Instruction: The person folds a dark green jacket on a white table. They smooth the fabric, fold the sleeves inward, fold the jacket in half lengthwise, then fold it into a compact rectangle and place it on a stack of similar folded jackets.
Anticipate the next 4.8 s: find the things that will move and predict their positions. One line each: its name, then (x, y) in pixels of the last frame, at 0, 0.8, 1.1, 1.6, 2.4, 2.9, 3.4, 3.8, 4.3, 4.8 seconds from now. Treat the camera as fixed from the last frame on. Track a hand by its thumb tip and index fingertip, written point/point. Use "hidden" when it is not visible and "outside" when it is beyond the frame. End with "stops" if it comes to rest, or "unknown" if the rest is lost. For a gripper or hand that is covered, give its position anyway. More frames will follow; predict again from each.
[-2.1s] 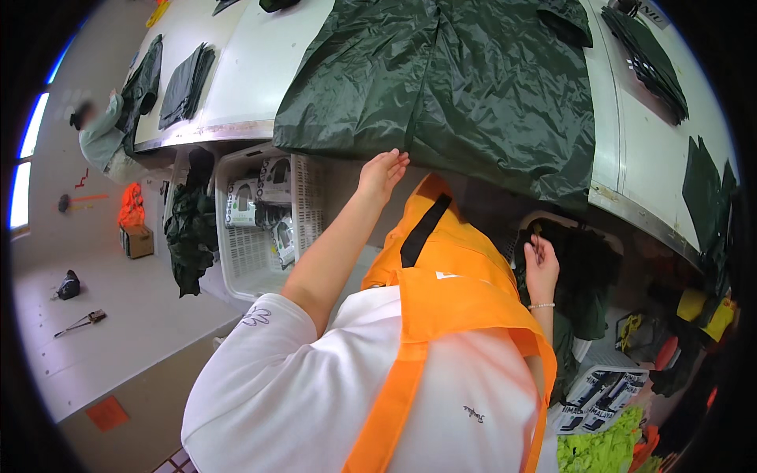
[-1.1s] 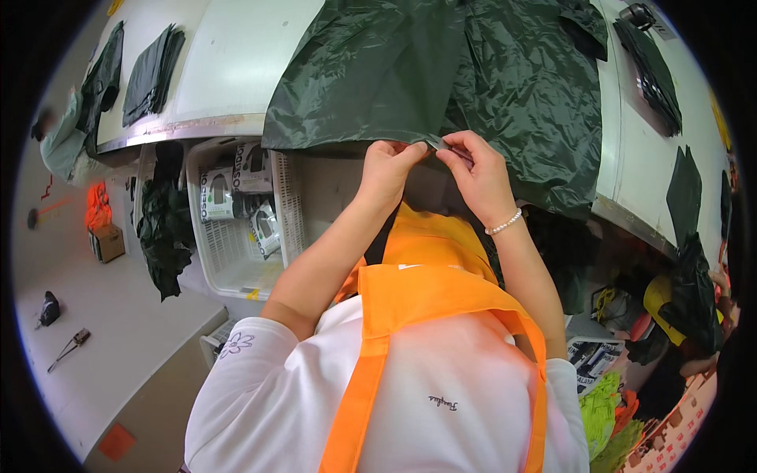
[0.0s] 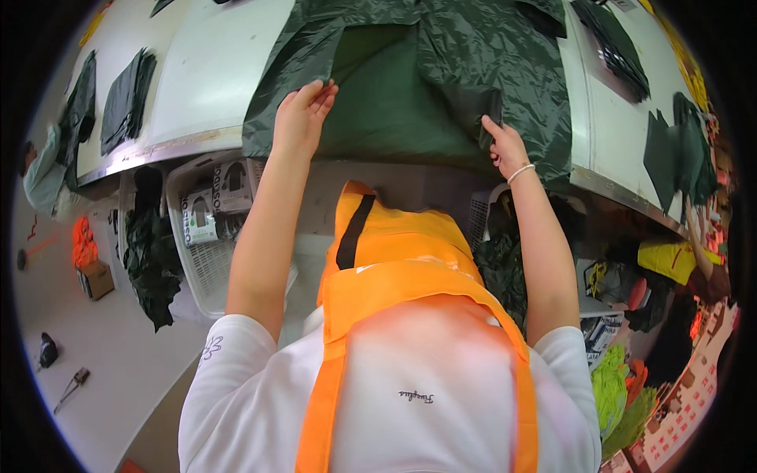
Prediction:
dark green jacket: (414, 73) (417, 59) (445, 33) (442, 6) (336, 104) (406, 317) outside (292, 33) (294, 30) (285, 27)
small pink thread snips: (498, 118) (578, 134) (598, 140) (619, 105) stops
left hand: (316, 81)/(321, 82) (335, 232)/(327, 236) (437, 104)/(432, 79) (453, 58)/(439, 49) unknown
right hand: (483, 120)/(484, 131) (469, 217)/(472, 207) (592, 148)/(595, 146) (556, 68)/(557, 64) (455, 37)/(446, 26) (678, 318)/(685, 296) unknown

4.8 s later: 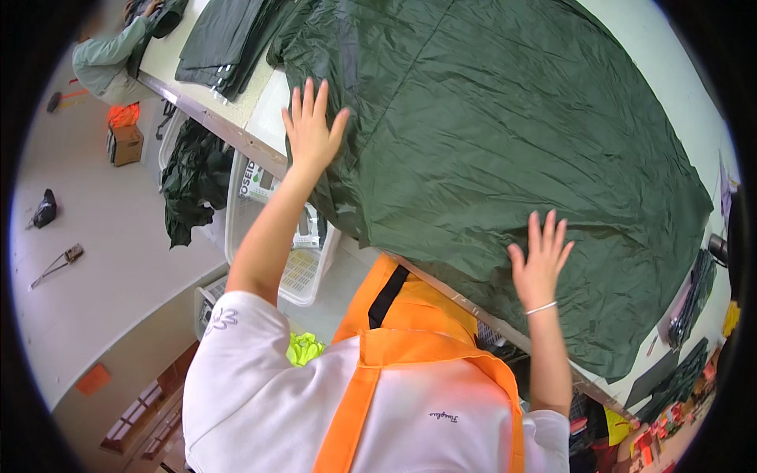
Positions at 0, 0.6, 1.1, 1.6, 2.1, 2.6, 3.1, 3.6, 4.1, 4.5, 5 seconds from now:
dark green jacket: (503, 154) (525, 180) (571, 211) (583, 236) (623, 303) (650, 320) (652, 319) (652, 331) stops
small pink thread snips: (652, 345) (652, 345) (652, 345) (652, 345) (652, 345) (653, 332) (606, 371) (620, 373) (622, 371) (613, 371) (626, 373)
left hand: (344, 111)/(322, 82) (303, 188)/(294, 185) (240, 158)/(255, 158) (249, 140)/(237, 143) (600, 308)/(627, 302) (598, 373)/(611, 370) (604, 367)/(610, 370) (607, 366)/(610, 371) (604, 370)/(608, 372) (602, 375)/(606, 374) (607, 362)/(609, 359)
right hand: (524, 236)/(544, 206) (578, 334)/(584, 343) (602, 348)/(596, 345) (597, 355)/(597, 365) (604, 374)/(605, 372) (647, 334)/(653, 331) (599, 364)/(598, 361) (611, 367)/(608, 365) (611, 364)/(608, 364) (602, 364)/(600, 361) (616, 361)/(613, 360)

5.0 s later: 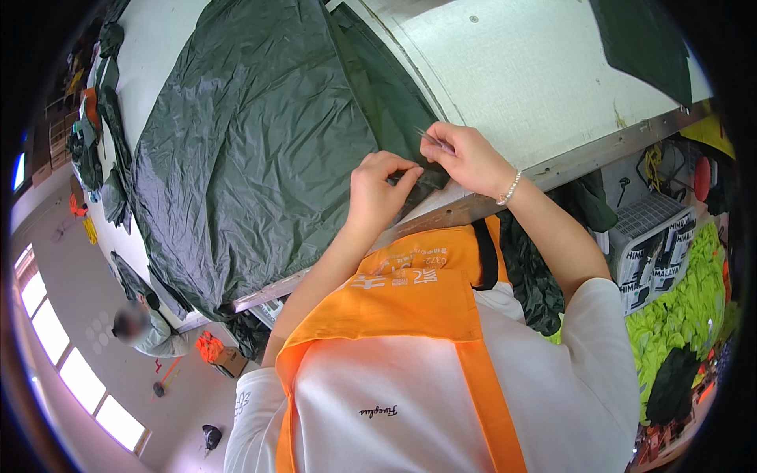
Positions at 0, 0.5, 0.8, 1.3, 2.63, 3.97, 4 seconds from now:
dark green jacket: (266, 148) (264, 150) (264, 148) (265, 147) (254, 142) (217, 239) (216, 241)
small pink thread snips: (436, 142) (436, 149) (423, 158) (426, 163) (455, 104) (495, 38) (495, 38)
left hand: (414, 172)/(412, 167) (399, 153)/(399, 155) (402, 151)/(402, 153) (405, 153)/(404, 153) (388, 186)/(384, 185) (230, 304)/(238, 306) (229, 305)/(237, 307)
right hand: (424, 149)/(431, 151) (440, 149)/(447, 146) (430, 161)/(442, 159) (429, 162)/(443, 160) (457, 108)/(464, 105) (400, 235)/(383, 210) (404, 235)/(389, 214)

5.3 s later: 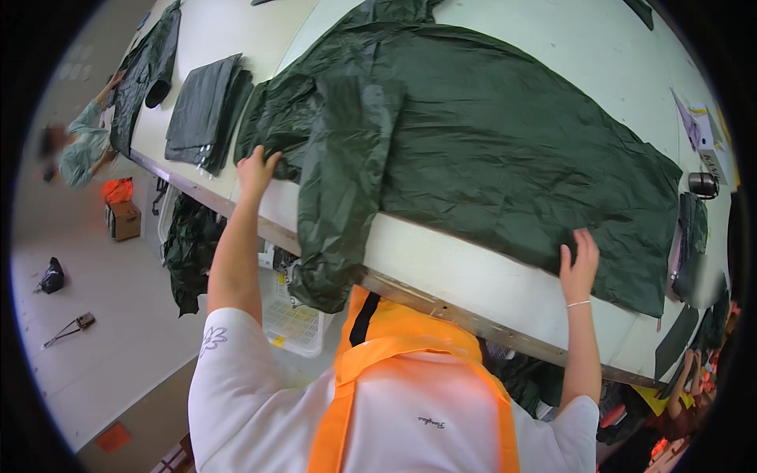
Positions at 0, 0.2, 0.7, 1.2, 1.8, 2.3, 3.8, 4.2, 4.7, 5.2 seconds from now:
dark green jacket: (467, 148) (455, 146) (457, 145) (502, 155) (479, 135) (494, 148) (517, 178) (536, 167) (518, 218) (490, 216)
left hand: (281, 154)/(263, 158) (291, 145)/(269, 146) (278, 159)/(277, 150) (414, 165)/(424, 127) (383, 168)/(389, 123) (386, 30)/(359, 8) (365, 48)/(356, 45) (333, 30)/(323, 27) (298, 180)/(293, 160) (304, 186)/(293, 168)
right hand: (563, 249)/(568, 233) (393, 252)/(402, 239) (574, 247)/(594, 230) (607, 260)/(602, 264) (563, 230)/(578, 204) (616, 136)/(611, 115) (650, 173)/(650, 172) (683, 188)/(684, 179) (608, 312)/(612, 305) (632, 306)/(645, 301)

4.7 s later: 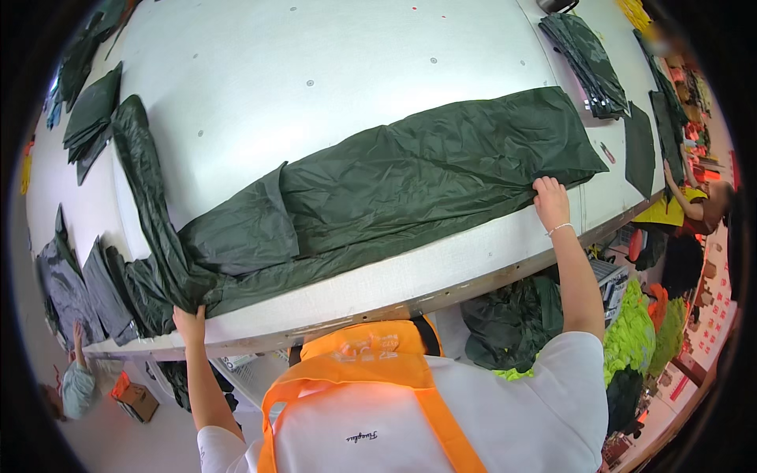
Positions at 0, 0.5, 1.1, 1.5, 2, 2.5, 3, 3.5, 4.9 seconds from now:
dark green jacket: (373, 195) (345, 219) (339, 206) (336, 205) (333, 204) (331, 206) (329, 206) (275, 240) (215, 281)
left hand: (201, 308)/(186, 297) (209, 306)/(192, 301) (210, 309)/(194, 305) (210, 306)/(193, 302) (211, 304)/(193, 300) (211, 304)/(193, 300) (211, 305)/(194, 301) (218, 300)/(195, 296) (155, 283)/(135, 274)
right hand: (540, 197)/(538, 189) (565, 166)/(576, 152) (356, 248)/(351, 242) (355, 222)/(354, 218) (351, 228)/(352, 226) (364, 207)/(365, 209) (454, 275)/(453, 277) (296, 252)/(289, 217) unknown

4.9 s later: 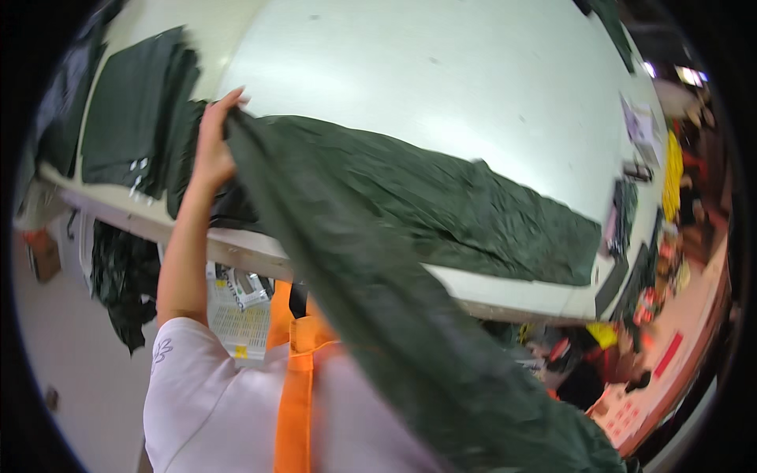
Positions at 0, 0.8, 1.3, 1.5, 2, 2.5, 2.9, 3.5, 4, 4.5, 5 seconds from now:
dark green jacket: (396, 201) (445, 214) (512, 227) (512, 227) (512, 227) (480, 224) (381, 171) (364, 171) (361, 186) (334, 195) (305, 161)
left hand: (254, 138)/(239, 106) (276, 128)/(261, 104) (405, 167)/(414, 122) (425, 198)/(437, 153) (472, 205)/(489, 170) (506, 220)/(507, 186) (476, 205)/(480, 186) (474, 214)/(470, 193) (463, 283)/(462, 265) (425, 275)/(410, 276) (213, 96)/(203, 104)
right hand: (657, 398)/(656, 389) (518, 232)/(526, 213) (526, 218)/(525, 201) (532, 215)/(528, 199) (549, 283)/(545, 287) (621, 267)/(619, 251) (296, 181)/(299, 112) (507, 165)/(498, 163) (483, 165)/(492, 169) (381, 197)/(388, 176) (263, 184)/(264, 169)

